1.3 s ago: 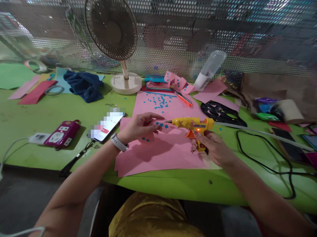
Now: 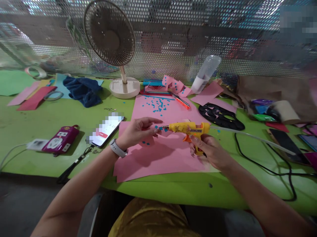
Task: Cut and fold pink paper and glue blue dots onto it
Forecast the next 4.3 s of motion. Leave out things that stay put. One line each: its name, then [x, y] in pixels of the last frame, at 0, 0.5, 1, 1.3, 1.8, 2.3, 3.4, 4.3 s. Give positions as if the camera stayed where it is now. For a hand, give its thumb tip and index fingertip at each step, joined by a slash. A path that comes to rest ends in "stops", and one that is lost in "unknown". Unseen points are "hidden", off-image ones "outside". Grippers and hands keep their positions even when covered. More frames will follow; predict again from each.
folded pink paper strip with blue dots: [158, 130] [158, 130] [158, 130] [158, 130] [158, 131] [160, 131] [162, 118] [174, 103]
yellow hot glue gun: [192, 130] [196, 128] [217, 115] [218, 114] [219, 116] [222, 119] stops
left hand: [161, 130]/[162, 123] [160, 130]/[161, 122] [160, 129]/[160, 123] [160, 130]/[161, 124] [161, 130]/[160, 123] [162, 132]/[162, 123] [117, 96]/[125, 111] [135, 104]/[143, 106]
right hand: [190, 138]/[192, 147] [195, 136]/[194, 145] [210, 121]/[209, 126] [209, 121]/[210, 121] [220, 122]/[222, 115] [196, 124]/[193, 123] [181, 122]/[181, 125] [190, 114]/[191, 114]

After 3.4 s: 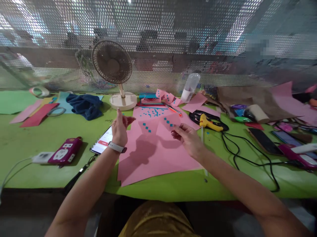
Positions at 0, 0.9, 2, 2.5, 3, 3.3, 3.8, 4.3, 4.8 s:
folded pink paper strip with blue dots: [158, 124] [167, 111] [173, 88] [170, 96] stops
black-handled scissors: [186, 139] [186, 139] [186, 139] [186, 139] [186, 139] [186, 139] [187, 133] [194, 132] [194, 132]
large pink paper sheet: [158, 153] [158, 153] [158, 153] [158, 153] [158, 153] [158, 153] [158, 153] [158, 153] [168, 154]
left hand: [121, 109]/[127, 120] [136, 114]/[142, 115] [161, 148]/[148, 157] [166, 158]/[155, 170] [166, 158]/[154, 169] [165, 146]/[162, 140] [166, 167]/[164, 139] [164, 165]/[165, 141] [163, 164]/[164, 141]
right hand: [174, 126]/[175, 129] [180, 119]/[181, 119] [178, 92]/[179, 95] [169, 97]/[169, 98] unknown

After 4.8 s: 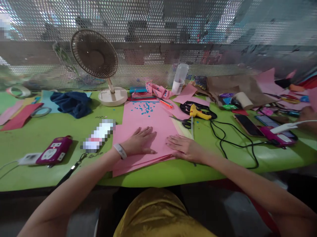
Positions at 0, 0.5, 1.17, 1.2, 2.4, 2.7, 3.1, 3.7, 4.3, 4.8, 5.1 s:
large pink paper sheet: [158, 145] [160, 142] [155, 136] [155, 136] [149, 134] stops
left hand: [155, 154]/[156, 133] [155, 159]/[161, 141] [143, 141]/[141, 136] [143, 140]/[141, 134] [152, 162]/[156, 139] [150, 161]/[153, 136] [150, 161]/[153, 137] [150, 163]/[153, 139] stops
right hand: [172, 155]/[165, 145] [172, 149]/[173, 150] [167, 135]/[168, 128] [167, 136]/[166, 126] [157, 155]/[153, 140] [156, 154]/[152, 138] [156, 153]/[153, 137] [156, 153]/[153, 138] [156, 152]/[154, 137] [156, 153]/[153, 139] [159, 156]/[156, 138]

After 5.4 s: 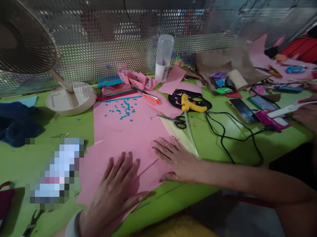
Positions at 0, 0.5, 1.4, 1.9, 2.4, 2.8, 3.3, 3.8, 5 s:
large pink paper sheet: [136, 147] [139, 150] [137, 157] [139, 160] [142, 153] [139, 153] [137, 155] [132, 140] [142, 174]
left hand: [143, 197]/[140, 162] [145, 202]/[141, 163] [139, 193]/[132, 150] [135, 192]/[134, 155] [140, 205]/[137, 162] [137, 188]/[138, 164] [135, 192]/[141, 170] [103, 170]/[45, 151] [107, 186]/[125, 170]
right hand: [160, 182]/[153, 149] [168, 171]/[165, 140] outside/[125, 179] outside/[97, 220] [172, 165]/[170, 140] [164, 157]/[154, 155] [134, 142]/[138, 133] [146, 131]/[150, 126] [170, 175]/[150, 164]

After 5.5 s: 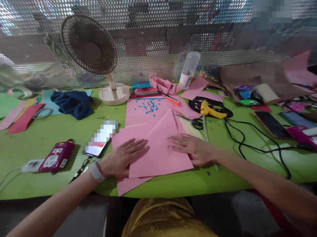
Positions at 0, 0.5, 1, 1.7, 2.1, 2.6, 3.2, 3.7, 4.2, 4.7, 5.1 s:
large pink paper sheet: [160, 150] [159, 137] [158, 136] [162, 134] [163, 132] [163, 132] [163, 132] [155, 137] [153, 137] [157, 135] [162, 131]
left hand: [138, 170]/[151, 149] [136, 145]/[128, 153] [141, 141]/[130, 146] [163, 172]/[167, 145] [162, 172]/[166, 145] [163, 171]/[166, 146] [163, 171]/[165, 145] [141, 170]/[142, 139] [138, 173]/[142, 144] [152, 173]/[151, 140] [166, 181]/[164, 144]
right hand: [184, 159]/[168, 147] [175, 142]/[173, 143] [173, 137]/[180, 139] [173, 137]/[183, 139] [175, 135]/[181, 138] [177, 135]/[181, 136] [169, 167]/[162, 144] stops

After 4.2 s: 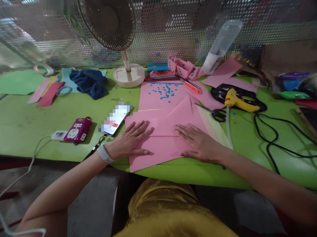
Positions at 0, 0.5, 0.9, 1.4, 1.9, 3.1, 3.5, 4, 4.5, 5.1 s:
large pink paper sheet: [167, 122] [172, 122] [178, 118] [178, 119] [177, 119] [181, 121] [180, 121] [178, 121] [176, 121] [170, 123]
left hand: [149, 155]/[155, 129] [163, 157]/[165, 126] [177, 166]/[178, 131] unknown
right hand: [181, 156]/[175, 130] [181, 155]/[174, 131] [181, 156]/[175, 131] [185, 158]/[182, 129] [182, 132]/[185, 133] [198, 136]/[211, 136] [180, 137]/[191, 138] [181, 137]/[192, 137] [181, 137]/[192, 137] [182, 134]/[192, 137]

